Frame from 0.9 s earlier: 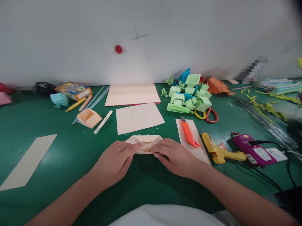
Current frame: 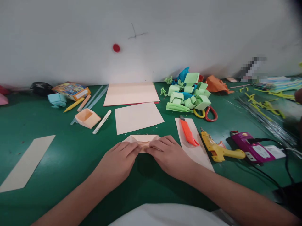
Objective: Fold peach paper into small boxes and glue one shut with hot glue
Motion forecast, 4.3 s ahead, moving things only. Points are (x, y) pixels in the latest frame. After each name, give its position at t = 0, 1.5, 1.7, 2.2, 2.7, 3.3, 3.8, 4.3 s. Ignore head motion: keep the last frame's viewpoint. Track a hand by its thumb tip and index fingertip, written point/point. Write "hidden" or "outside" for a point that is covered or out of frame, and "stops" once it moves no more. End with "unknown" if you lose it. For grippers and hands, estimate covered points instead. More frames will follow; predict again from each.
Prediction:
creased peach origami paper: (143, 143) (146, 164) (147, 178) (149, 160) (147, 161) (149, 169) (145, 169) (146, 168)
left hand: (132, 157)/(143, 150) (125, 172)/(133, 159) (135, 159)/(135, 149) (139, 153)/(143, 153) (140, 153)/(149, 157) (141, 163)/(147, 164) (113, 171)/(128, 165) (137, 163)/(135, 163)
right hand: (155, 153)/(146, 152) (173, 162)/(164, 154) (171, 161)/(166, 162) (175, 163)/(166, 164) (156, 154)/(154, 157) (158, 161)/(154, 161) (171, 162)/(161, 158) (161, 157)/(154, 151)

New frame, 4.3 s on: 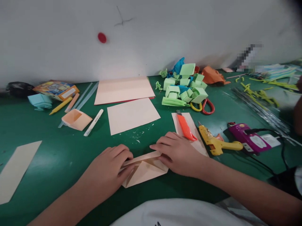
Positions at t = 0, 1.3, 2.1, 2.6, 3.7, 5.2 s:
left hand: (134, 164)/(132, 164) (136, 165)/(139, 170) (137, 163)/(141, 162) (140, 164)/(146, 161) (138, 167)/(144, 167) (127, 179)/(143, 163)
right hand: (159, 155)/(151, 149) (154, 159)/(151, 161) (153, 157)/(151, 160) (150, 156)/(151, 159) (152, 162)/(149, 161) (150, 167)/(144, 162)

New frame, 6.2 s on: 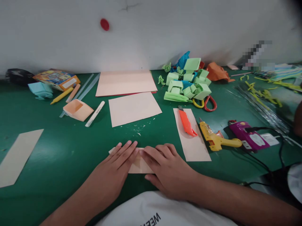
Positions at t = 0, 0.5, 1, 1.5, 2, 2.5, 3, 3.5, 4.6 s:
creased peach origami paper: (138, 161) (138, 161) (140, 148) (140, 148) (140, 149) (142, 148) (143, 146) (141, 148) (142, 133)
left hand: (121, 168)/(140, 152) (120, 167)/(139, 151) (125, 156)/(139, 141) (125, 156)/(139, 142) (126, 156)/(139, 142) (127, 156)/(140, 143) (129, 162)/(132, 139) (125, 138)/(130, 131) (133, 140)/(139, 131)
right hand: (145, 176)/(141, 154) (146, 173)/(140, 153) (148, 153)/(140, 140) (149, 155)/(141, 141) (150, 155)/(141, 142) (152, 155)/(144, 141) (165, 151)/(159, 134) (158, 135)/(152, 128) (152, 134)/(141, 131)

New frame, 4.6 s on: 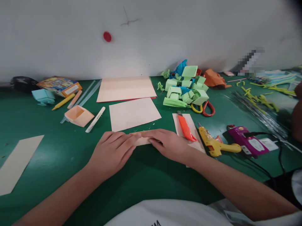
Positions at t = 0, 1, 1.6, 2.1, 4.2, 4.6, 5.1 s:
creased peach origami paper: (142, 139) (144, 135) (141, 139) (147, 146) (156, 157) (155, 154) (156, 159)
left hand: (133, 146)/(139, 136) (137, 156)/(142, 143) (125, 146)/(131, 143) (125, 138)/(128, 134) (146, 137)/(148, 138) (148, 138)/(148, 127) (153, 141)/(152, 143)
right hand: (152, 139)/(141, 136) (157, 141)/(149, 137) (154, 139)/(149, 131) (156, 138)/(152, 139) (154, 141)/(152, 141) (153, 138)/(155, 139) (153, 142)/(153, 129)

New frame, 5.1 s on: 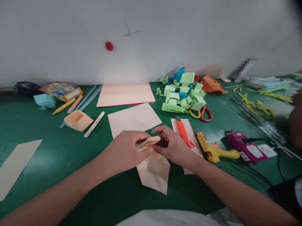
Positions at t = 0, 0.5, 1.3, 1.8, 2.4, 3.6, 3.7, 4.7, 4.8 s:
creased peach origami paper: (154, 165) (156, 166) (158, 167) (158, 168) (156, 158) (157, 163) (156, 163) (154, 156) (153, 155)
left hand: (151, 147)/(150, 149) (152, 146)/(144, 149) (154, 144)/(152, 141) (154, 140)/(144, 148) (148, 133)/(147, 134) (152, 144)/(149, 147) (151, 143)/(148, 148) (150, 140)/(145, 142) (148, 139)/(140, 138)
right hand: (151, 148)/(152, 135) (151, 147)/(154, 148) (155, 147)/(161, 150) (152, 149)/(154, 151) (156, 139)/(162, 142) (155, 146)/(158, 147) (155, 146)/(157, 146) (156, 142)/(157, 142) (156, 142)/(157, 141)

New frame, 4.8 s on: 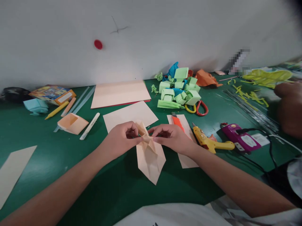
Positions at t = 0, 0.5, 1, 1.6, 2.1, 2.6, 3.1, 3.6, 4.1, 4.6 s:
creased peach origami paper: (150, 153) (151, 151) (150, 150) (148, 148) (146, 143) (147, 141) (147, 150) (154, 160) (149, 158) (152, 157)
left hand: (144, 138)/(136, 137) (144, 135)/(141, 122) (147, 135)/(144, 125) (144, 131)/(141, 130) (140, 128)/(135, 129) (143, 128)/(137, 136) (144, 132)/(139, 139) (149, 140)/(150, 143) (148, 135)/(144, 139) (146, 134)/(144, 133)
right hand: (152, 140)/(153, 139) (152, 138)/(153, 137) (151, 138)/(155, 137) (154, 135)/(159, 134) (155, 130)/(161, 129) (155, 130)/(156, 130) (155, 139)/(152, 139) (151, 140)/(158, 130) (150, 140)/(153, 140) (153, 136)/(153, 137)

